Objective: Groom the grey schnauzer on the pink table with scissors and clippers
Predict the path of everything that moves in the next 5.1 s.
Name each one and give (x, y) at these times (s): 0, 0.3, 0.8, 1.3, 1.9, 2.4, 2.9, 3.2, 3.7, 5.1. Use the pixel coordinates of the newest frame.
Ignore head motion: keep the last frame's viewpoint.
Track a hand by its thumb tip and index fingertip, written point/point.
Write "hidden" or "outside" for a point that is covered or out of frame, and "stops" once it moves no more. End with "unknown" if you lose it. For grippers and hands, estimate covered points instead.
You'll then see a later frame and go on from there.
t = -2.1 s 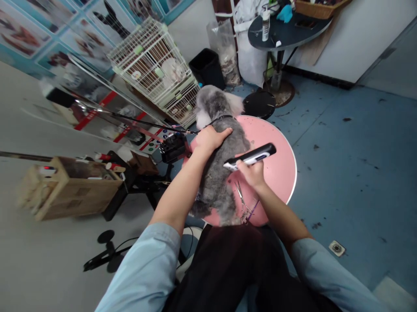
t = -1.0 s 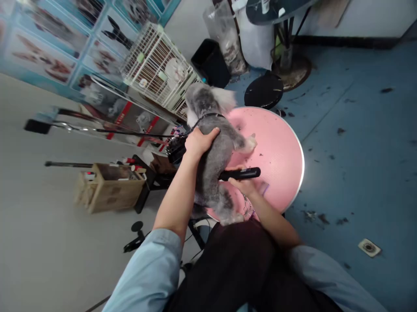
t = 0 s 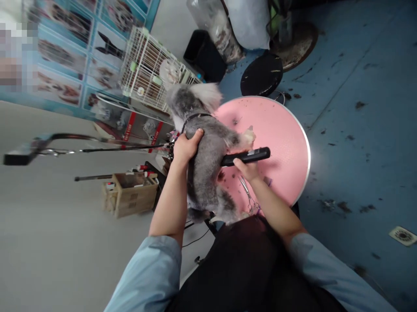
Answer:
black and white electric hair clipper: (246, 157) (246, 161) (246, 117) (237, 111) (234, 108) (234, 100) (233, 119) (232, 122) (248, 114) (239, 145)
right hand: (233, 159)/(240, 155) (235, 162)/(239, 157) (229, 126)/(235, 123) (222, 123)/(226, 118) (225, 117)/(228, 110) (226, 113)/(228, 106) (219, 127)/(227, 124) (219, 130)/(228, 129) (230, 122)/(235, 119) (228, 149)/(235, 142)

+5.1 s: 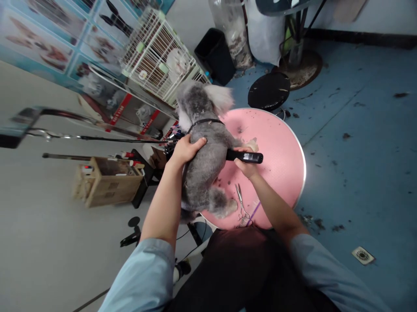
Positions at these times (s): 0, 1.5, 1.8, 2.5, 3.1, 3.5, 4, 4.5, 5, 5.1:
black and white electric hair clipper: (244, 156) (238, 187) (251, 178) (235, 106) (214, 90) (200, 80) (205, 96) (215, 91) (219, 93) (215, 95)
grey schnauzer dog: (207, 154) (209, 157) (209, 151) (208, 153) (200, 158) (202, 150) (203, 150) (203, 145) stops
left hand: (206, 138)/(200, 141) (210, 133)/(201, 138) (216, 159)/(205, 142) (211, 135)/(204, 127) (212, 132)/(213, 136) (213, 137)/(204, 136) (211, 138)/(202, 138) (211, 129)/(201, 131) (209, 132)/(199, 133) (209, 133)/(199, 135)
right hand: (234, 159)/(240, 152) (228, 185)/(232, 180) (242, 176)/(246, 173) (230, 118)/(237, 115) unknown

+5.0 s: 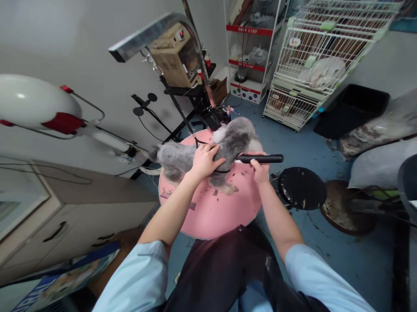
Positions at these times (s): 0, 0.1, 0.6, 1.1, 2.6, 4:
black and white electric hair clipper: (260, 159) (258, 154) (259, 153) (250, 160) (258, 170) (238, 169)
left hand: (222, 158)/(221, 148) (222, 158)/(219, 148) (219, 158)/(216, 147) (219, 157)/(216, 147) (226, 156)/(227, 158) (230, 149)/(225, 147)
right hand: (248, 159)/(253, 155) (248, 159)/(253, 154) (251, 156)/(253, 151) (245, 161)/(247, 156) (251, 166)/(251, 168) (223, 171)/(232, 165)

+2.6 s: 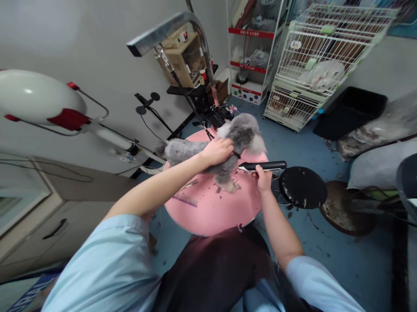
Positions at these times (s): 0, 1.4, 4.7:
black and white electric hair clipper: (263, 166) (243, 165) (247, 144)
grey schnauzer dog: (215, 153) (209, 152) (206, 133)
left hand: (231, 152)/(231, 154) (235, 146)/(229, 144) (214, 135)/(215, 135)
right hand: (256, 162)/(255, 165) (229, 166)/(237, 160) (245, 151)/(239, 147)

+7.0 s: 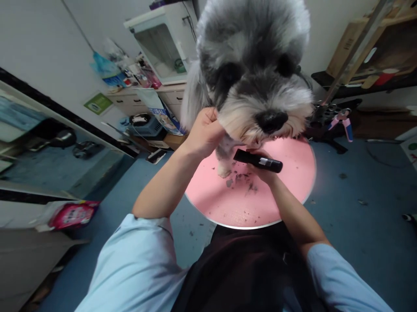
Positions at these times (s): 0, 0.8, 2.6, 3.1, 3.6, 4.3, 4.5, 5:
black and white electric hair clipper: (259, 161) (236, 169) (295, 122) (292, 107) (291, 126) (268, 156) (273, 162) (292, 134)
grey schnauzer dog: hidden (257, 102) (244, 83) (240, 75) (238, 73) (249, 65) (249, 62) (242, 69)
right hand: (245, 163)/(249, 153) (234, 168)/(232, 164) (274, 128)/(279, 119) (263, 121)/(271, 109) (267, 135)/(273, 125) (255, 160)/(264, 149) (252, 162)/(263, 151) (274, 142)/(279, 130)

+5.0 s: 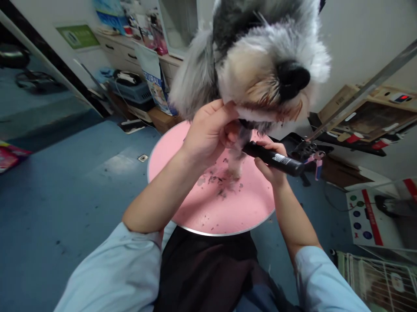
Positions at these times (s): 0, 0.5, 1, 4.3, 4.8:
black and white electric hair clipper: (274, 159) (281, 161) (277, 135) hidden (68, 188)
grey schnauzer dog: (251, 78) (242, 85) (207, 88) (188, 134) (188, 134)
left hand: (239, 99)/(233, 122) (225, 97)/(222, 120) (157, 86)/(160, 97) unknown
right hand: (256, 159)/(264, 150) (261, 161)/(270, 153) (258, 138)/(263, 131) unknown

